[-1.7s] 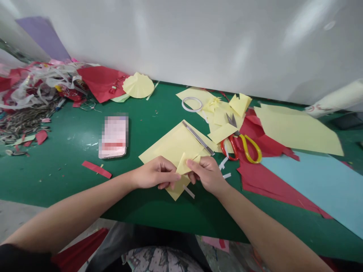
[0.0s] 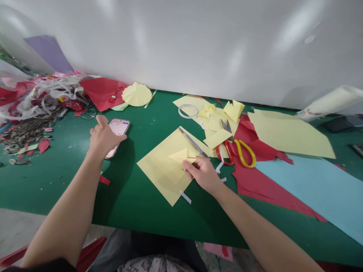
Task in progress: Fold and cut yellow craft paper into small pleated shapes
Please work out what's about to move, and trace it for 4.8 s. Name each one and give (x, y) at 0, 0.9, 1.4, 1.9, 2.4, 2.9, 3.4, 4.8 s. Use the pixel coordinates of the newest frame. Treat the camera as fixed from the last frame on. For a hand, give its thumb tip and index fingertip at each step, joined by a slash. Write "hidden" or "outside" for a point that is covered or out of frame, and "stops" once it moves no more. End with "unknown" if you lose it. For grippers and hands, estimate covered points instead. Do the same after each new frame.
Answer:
small folded yellow paper: (181, 157) (179, 161) (182, 159) (184, 162) (184, 163) (184, 163) (185, 164) (181, 167)
left hand: (125, 134)/(108, 121) (180, 165)/(174, 170) (176, 161)/(179, 174) (181, 168)/(178, 183) (181, 169)/(172, 183) (181, 170)/(172, 184) (184, 176)/(179, 174) (174, 170)/(175, 169)
right hand: (182, 162)/(188, 172) (178, 168)/(185, 178) (185, 163)/(191, 176) (179, 172)/(181, 172) (181, 172)/(181, 170) (180, 172)/(183, 172) (187, 170)/(187, 174) (185, 170)/(181, 170)

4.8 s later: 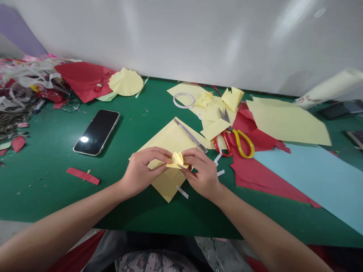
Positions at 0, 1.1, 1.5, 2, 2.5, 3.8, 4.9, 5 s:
small folded yellow paper: (178, 161) (173, 174) (174, 176) (175, 160) (172, 167) (178, 157) (176, 164) (177, 164)
left hand: (170, 165)/(171, 164) (168, 167)/(169, 166) (168, 171)/(160, 177) (174, 164)/(164, 168) (175, 165)/(165, 173) (170, 160)/(172, 161) (168, 167)/(169, 160) (170, 170)/(170, 167)
right hand: (181, 164)/(177, 165) (179, 171)/(180, 175) (179, 172)/(188, 181) (175, 163)/(180, 169) (175, 164)/(185, 175) (189, 148)/(190, 160) (180, 154)/(182, 161) (178, 154)/(182, 161)

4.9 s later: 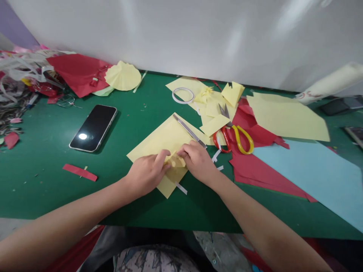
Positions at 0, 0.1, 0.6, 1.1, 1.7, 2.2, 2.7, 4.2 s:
left hand: (167, 163)/(168, 156) (169, 166)/(169, 163) (170, 174)/(174, 167) (169, 165)/(169, 165) (171, 164)/(169, 164) (162, 161)/(169, 164) (160, 161)/(163, 167) (167, 161)/(170, 159)
right hand: (179, 149)/(181, 157) (177, 150)/(181, 157) (179, 164)/(183, 161) (180, 156)/(183, 157) (179, 159)/(182, 159) (179, 158)/(183, 164) (177, 155)/(178, 156) (176, 159)/(181, 161)

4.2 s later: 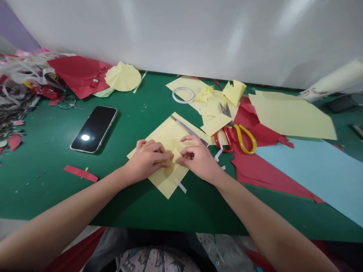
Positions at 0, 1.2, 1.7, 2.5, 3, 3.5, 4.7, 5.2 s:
left hand: (168, 161)/(171, 159) (167, 164)/(166, 168) (169, 173)/(175, 172) (166, 169)/(178, 163) (162, 169)/(177, 168) (162, 173)/(176, 177) (158, 172)/(175, 180) (162, 172)/(176, 169)
right hand: (176, 159)/(182, 162) (177, 152)/(180, 157) (177, 152)/(180, 155) (177, 151)/(179, 153) (178, 151)/(179, 153) (178, 151)/(179, 152) (178, 149)/(180, 154) (180, 147)/(179, 149)

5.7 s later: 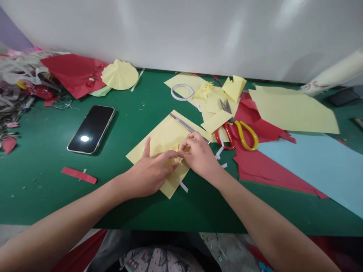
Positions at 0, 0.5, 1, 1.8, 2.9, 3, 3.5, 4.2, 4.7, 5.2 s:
left hand: (164, 172)/(179, 165) (166, 174)/(179, 169) (167, 179)/(179, 171) (169, 186)/(181, 178) (167, 169)/(173, 163) (167, 169)/(173, 163) (167, 170)/(173, 165) (168, 170)/(173, 167) (167, 171)/(170, 169) (167, 173)/(169, 170)
right hand: (178, 151)/(182, 152) (181, 145)/(188, 146) (177, 147)/(185, 144) (176, 151)/(186, 142) (174, 155)/(178, 153) (174, 155)/(178, 153) (182, 153)/(177, 151) (183, 152)/(177, 151) (180, 151)/(188, 149) (180, 150)/(190, 147)

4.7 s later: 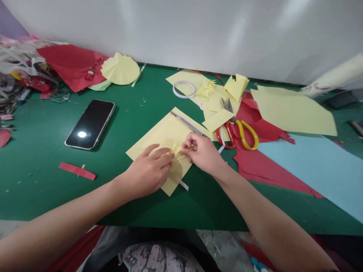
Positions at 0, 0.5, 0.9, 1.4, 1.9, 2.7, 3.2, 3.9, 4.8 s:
left hand: (168, 169)/(171, 167) (168, 170)/(170, 168) (169, 170)/(172, 166) (170, 171)/(171, 169) (170, 172)/(169, 172) (168, 167)/(181, 157) (170, 169)/(181, 157) (170, 171)/(181, 161) (171, 174)/(181, 163)

